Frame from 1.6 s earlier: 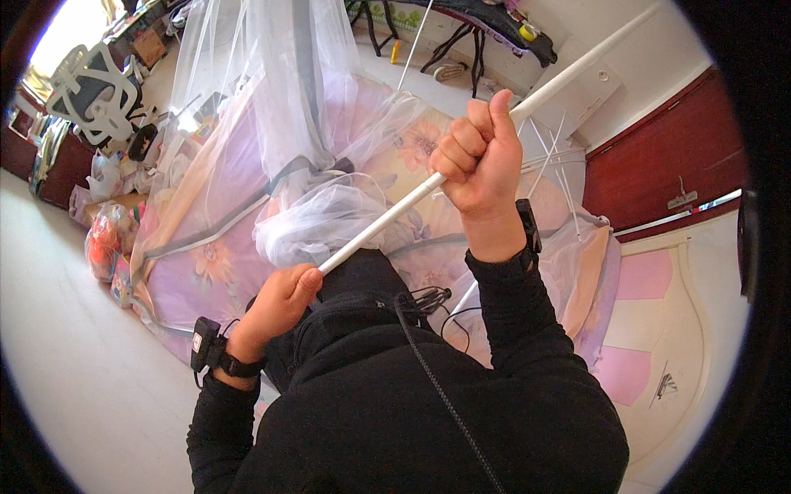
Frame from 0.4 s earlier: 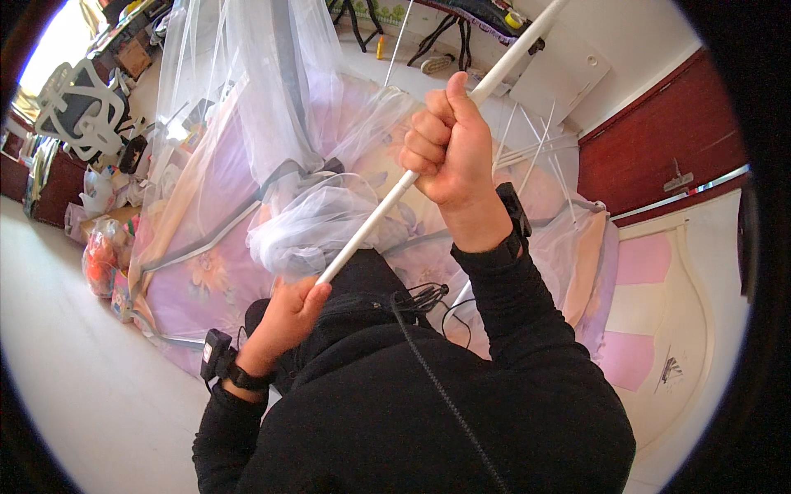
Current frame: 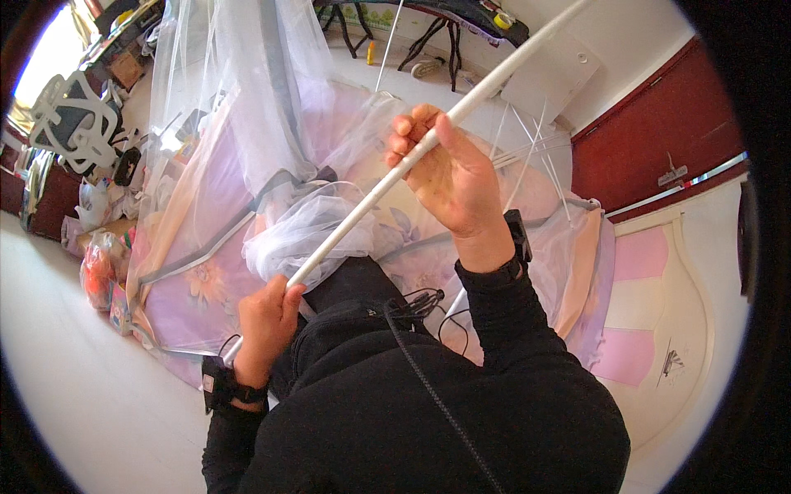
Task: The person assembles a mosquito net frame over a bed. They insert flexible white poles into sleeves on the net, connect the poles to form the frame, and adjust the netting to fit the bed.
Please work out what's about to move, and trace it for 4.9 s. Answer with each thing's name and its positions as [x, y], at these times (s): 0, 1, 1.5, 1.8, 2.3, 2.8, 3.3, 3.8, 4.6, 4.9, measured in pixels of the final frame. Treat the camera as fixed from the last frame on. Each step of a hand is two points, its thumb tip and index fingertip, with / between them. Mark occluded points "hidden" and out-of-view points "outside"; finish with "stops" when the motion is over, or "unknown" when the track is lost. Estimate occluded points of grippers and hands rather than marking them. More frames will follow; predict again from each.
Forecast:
white pole section: [297, 279] [302, 295] [292, 285] [285, 278] [277, 311] [265, 277] [282, 274] [284, 254] [192, 101] [265, 154]
white pole section: [525, 52] [510, 60] [493, 46] [495, 76] [491, 88] [549, 71] [560, 76] [500, 76] outside [277, 136]
left hand: [303, 284]/[283, 301] [315, 296]/[297, 312] [305, 286]/[287, 304] [305, 270]/[285, 286] [327, 274]/[313, 274] [281, 273]/[272, 273] [288, 280]/[279, 282] [275, 260]/[285, 269] [154, 56]/[161, 51] [211, 107]/[220, 101]
right hand: [449, 108]/[424, 119] [404, 166]/[385, 154] [397, 159]/[381, 154] [442, 118]/[425, 138] [480, 84]/[471, 127] [492, 89]/[467, 141] [509, 89]/[486, 138] [448, 140]/[443, 183] [398, 219]/[406, 210] [423, 253]/[428, 240]

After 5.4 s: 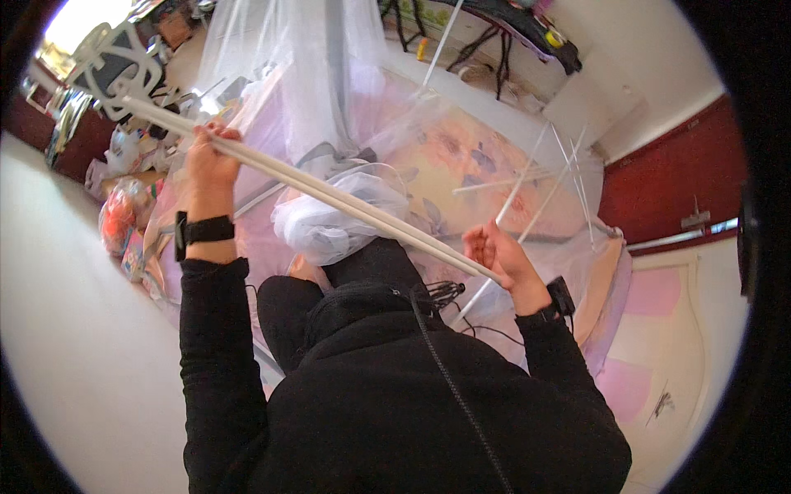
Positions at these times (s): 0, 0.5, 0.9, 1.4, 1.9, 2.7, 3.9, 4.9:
white pole section: [324, 196] [300, 198] [323, 210] [552, 224] [601, 267] [590, 268] [562, 287] [562, 287]
white pole section: [324, 188] [302, 188] [327, 204] [565, 235] [606, 276] [596, 275] [565, 290] [565, 290]
white pole section: [508, 258] [508, 258] [508, 258] [508, 258] [508, 258] [508, 258] [508, 258] [536, 266]
long white pole: [523, 175] [523, 175] [523, 175] [523, 175] [523, 175] [507, 124] [477, 126] [477, 126]
left hand: [195, 126]/[210, 128] [174, 140]/[189, 148] [271, 155]/[281, 163] [358, 199]/[363, 203] [475, 204]/[472, 203] [432, 158]/[425, 161] [397, 157]/[403, 140] [376, 198]/[379, 189]
right hand: [490, 220]/[470, 239] [462, 194]/[452, 209] [425, 294]/[434, 278] [515, 309]/[517, 311] [545, 325]/[543, 333] [540, 311]/[538, 321] [492, 289]/[497, 294] [502, 299]/[498, 308]

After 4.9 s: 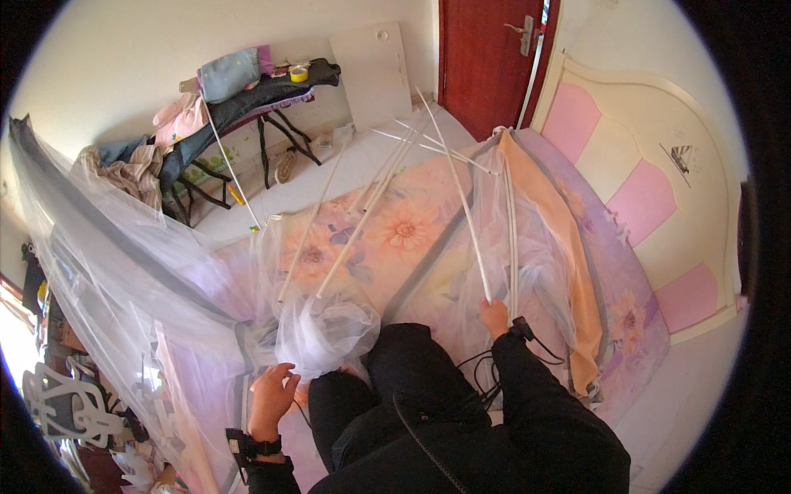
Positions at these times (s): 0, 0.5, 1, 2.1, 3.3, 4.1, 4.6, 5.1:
white pole section: [439, 133] [441, 87] [380, 34] [178, 78] [140, 219] [218, 327] [277, 359] [267, 378]
white pole section: [476, 247] [510, 256] [485, 246] [445, 291] [437, 317] [451, 349] [524, 296] [507, 302]
left hand: [295, 378]/[290, 368] [309, 363]/[304, 352] [327, 206]/[317, 185] [77, 110]/[124, 102] [140, 270]/[167, 276] [91, 348]/[110, 355] [113, 383]/[128, 392] [153, 393]/[141, 398]
right hand: [484, 301]/[490, 308] [521, 329]/[522, 344] [505, 348]/[510, 361] [495, 344]/[504, 345] [538, 311]/[549, 318] [514, 324]/[535, 317] [488, 319]/[518, 305] [410, 357]/[415, 345]

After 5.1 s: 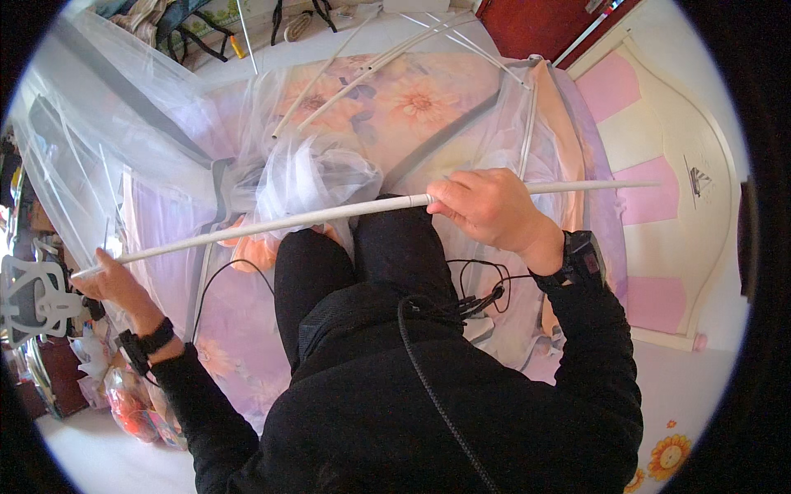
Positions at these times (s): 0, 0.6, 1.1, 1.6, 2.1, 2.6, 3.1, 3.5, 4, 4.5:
white pole section: [235, 232] [170, 309] [121, 321] [164, 347] [129, 322] [113, 340] [257, 299] [339, 253] [365, 141] [472, 123]
white pole section: [544, 188] [518, 171] [487, 211] [485, 166] [483, 208] [494, 179] [471, 195] [510, 230] [556, 149] [521, 173]
left hand: [104, 244]/[90, 252] [330, 253]/[301, 255] [307, 253]/[281, 250] [310, 274]/[294, 294] [301, 264]/[272, 265] [269, 254]/[258, 256] [258, 242]/[243, 238] [279, 217]/[264, 214] [296, 195]/[281, 194] [329, 231]/[332, 226]
right hand: [435, 210]/[445, 196] [379, 234]/[395, 221] [354, 243]/[371, 234] [359, 247]/[378, 229] [361, 250]/[383, 235] [365, 226]/[383, 211] [357, 238]/[386, 206] [381, 335]/[416, 302] [437, 261]/[459, 225] [494, 237]/[494, 236]

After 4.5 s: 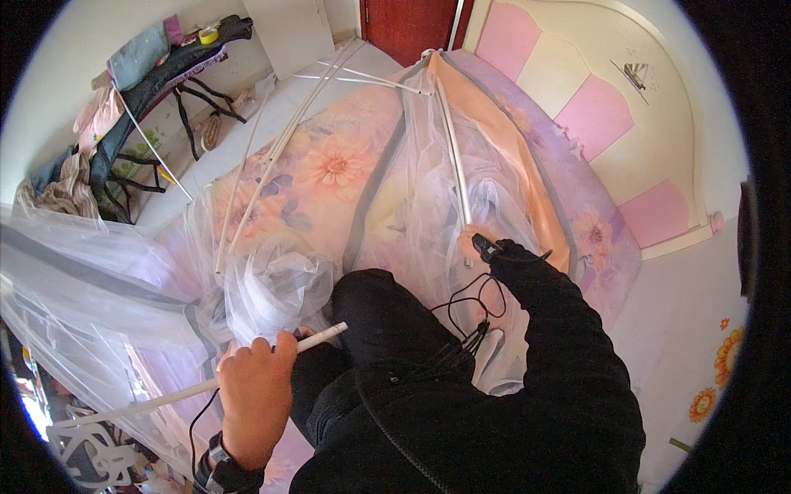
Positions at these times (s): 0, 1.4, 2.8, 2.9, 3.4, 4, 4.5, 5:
white pole section: [204, 387] [466, 166] [460, 170] stops
long white jointed pole: [282, 146] [282, 146] [280, 225] [261, 223] [275, 235] [272, 244] [257, 237] [279, 263]
left hand: [278, 359]/[277, 354] [259, 279]/[249, 257] [317, 457]/[312, 461] [302, 437]/[299, 443] [317, 467]/[331, 477] [293, 462]/[298, 468] [281, 453]/[284, 459] [235, 416]/[230, 432]
right hand: [464, 253]/[464, 252] [477, 243]/[481, 238] [264, 177]/[257, 187] [242, 177]/[234, 189] [227, 56]/[219, 94] [235, 25]/[220, 45] [239, 79]/[226, 99] [325, 97]/[321, 106]

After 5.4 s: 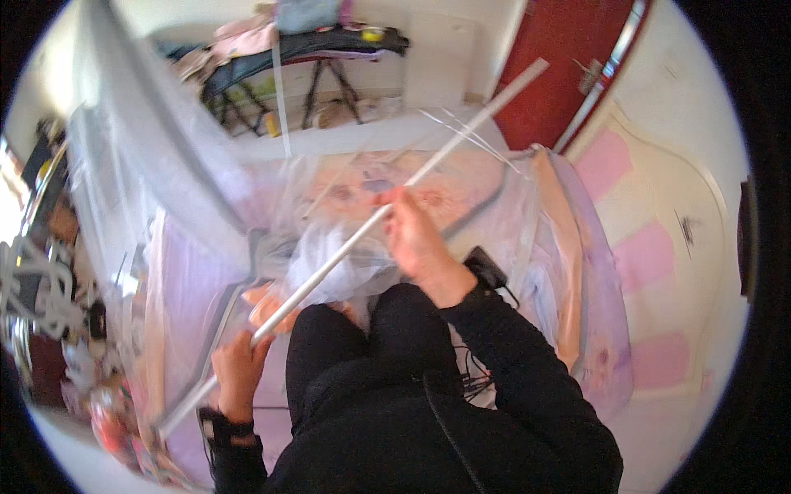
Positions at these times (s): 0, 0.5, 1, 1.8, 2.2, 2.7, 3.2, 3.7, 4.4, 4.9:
long white jointed pole: [365, 231] [375, 247] [399, 286] [387, 266] [391, 277] [348, 286] [377, 286] [369, 269] [405, 288] [213, 204]
left hand: [271, 338]/[251, 346] [270, 357]/[255, 367] [289, 379]/[275, 397] [325, 326]/[306, 333] [326, 348]/[311, 346] [285, 330]/[273, 327] [343, 327]/[325, 334] [325, 301]/[323, 301] [386, 316]/[360, 322] [309, 35]/[266, 57]
right hand: [401, 190]/[383, 200] [504, 126]/[491, 131] [559, 111]/[556, 131] [533, 139]/[510, 161] [540, 139]/[518, 164] [575, 147]/[564, 164] [497, 168]/[470, 201] [516, 182]/[487, 201] [543, 186]/[503, 224] [282, 248]/[276, 193]

